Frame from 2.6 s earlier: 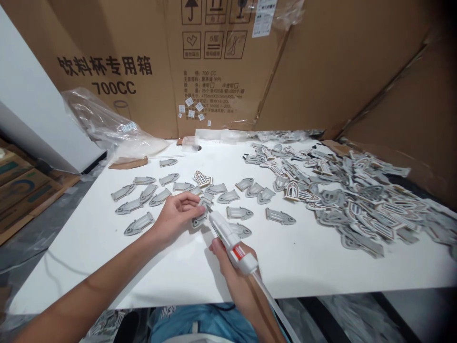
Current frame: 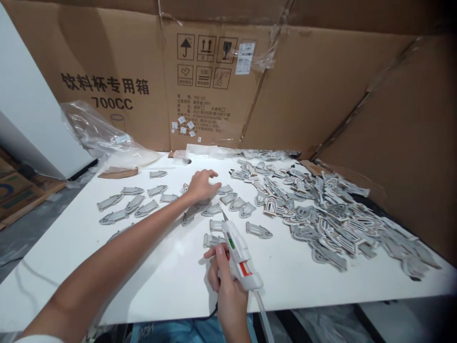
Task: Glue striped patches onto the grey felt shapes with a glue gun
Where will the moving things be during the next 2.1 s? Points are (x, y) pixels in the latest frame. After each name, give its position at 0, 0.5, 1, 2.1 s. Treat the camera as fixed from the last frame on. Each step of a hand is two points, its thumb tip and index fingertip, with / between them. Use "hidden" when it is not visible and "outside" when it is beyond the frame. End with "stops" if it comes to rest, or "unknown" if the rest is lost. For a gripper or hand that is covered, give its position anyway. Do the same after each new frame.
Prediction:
pointed grey felt patch with striped face: hidden (178, 192) (202, 242) (205, 242)
left hand: (219, 185)/(217, 179) (186, 197)/(185, 186) (198, 261)/(204, 239) (182, 235)/(179, 227)
right hand: (220, 243)/(209, 256) (219, 241)/(206, 255) (209, 244)/(212, 239) (209, 244)/(214, 238)

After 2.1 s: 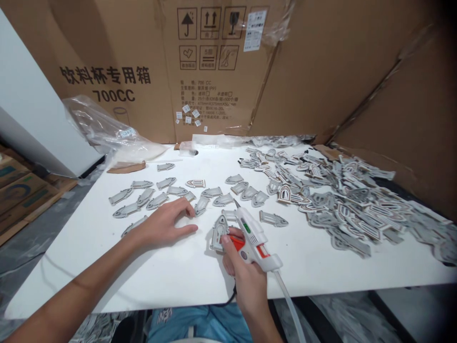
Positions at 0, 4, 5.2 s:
white hot glue gun: (255, 241) (235, 243) (223, 243)
pointed grey felt patch with striped face: (220, 233) (197, 206) (199, 212)
left hand: (195, 227)/(191, 219) (202, 209)/(195, 212) (202, 213)/(194, 213)
right hand: (225, 235)/(228, 229) (214, 236)/(210, 246) (209, 239)/(215, 264)

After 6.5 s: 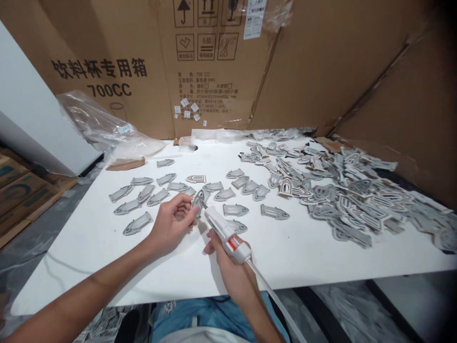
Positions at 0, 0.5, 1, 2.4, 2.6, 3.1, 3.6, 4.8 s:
white hot glue gun: (228, 236) (229, 237) (235, 238) (223, 238) (223, 238) (223, 240) (225, 237) (246, 236)
pointed grey felt patch with striped face: (199, 202) (193, 195) (188, 200) (196, 214) (196, 214) (197, 214) (196, 208) (219, 171)
left hand: (199, 206)/(195, 206) (194, 198)/(192, 199) (198, 202)/(194, 193) (201, 207)/(198, 198) (201, 207)/(198, 199) (202, 208)/(198, 199) (198, 206)/(198, 198) (218, 169)/(218, 161)
right hand: (213, 230)/(210, 249) (211, 230)/(209, 239) (214, 231)/(213, 251) (207, 236)/(211, 254) (208, 236)/(209, 249) (210, 237)/(213, 257) (210, 230)/(209, 244) (230, 228)/(222, 239)

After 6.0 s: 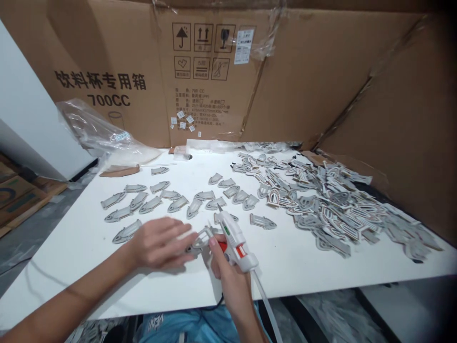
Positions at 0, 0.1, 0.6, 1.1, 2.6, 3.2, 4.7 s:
white hot glue gun: (236, 242) (240, 242) (237, 241) (236, 240) (228, 246) (214, 246) (214, 246)
pointed grey felt patch with striped face: (199, 243) (201, 241) (200, 241) (199, 240) (189, 221) (186, 222) (183, 213)
left hand: (188, 247)/(193, 240) (178, 226)/(179, 224) (176, 227)/(171, 229) (186, 227)/(186, 227) (193, 221)/(189, 216) (192, 218)/(189, 214) (182, 215)/(185, 212)
right hand: (214, 236)/(212, 238) (215, 236)/(213, 238) (215, 234)/(213, 238) (214, 234)/(214, 239) (208, 238)/(205, 249) (197, 242)/(199, 258) (197, 239)/(197, 252)

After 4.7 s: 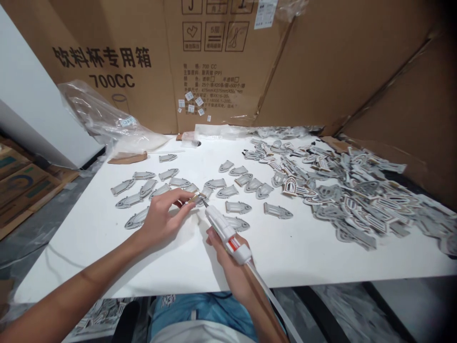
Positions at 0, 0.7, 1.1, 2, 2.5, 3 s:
white hot glue gun: (228, 235) (230, 239) (222, 239) (220, 239) (223, 238) (228, 239)
pointed grey felt patch with striped face: (196, 201) (187, 197) (194, 205) (193, 207) (194, 201) (195, 182)
left hand: (195, 204)/(197, 201) (194, 195)/(190, 187) (198, 201)/(193, 196) (196, 204)/(188, 200) (195, 203)/(186, 202) (204, 181)/(195, 178)
right hand: (211, 228)/(210, 241) (211, 232)/(211, 246) (207, 234)/(212, 250) (207, 233)/(212, 257) (207, 233)/(211, 241) (212, 233)/(214, 239)

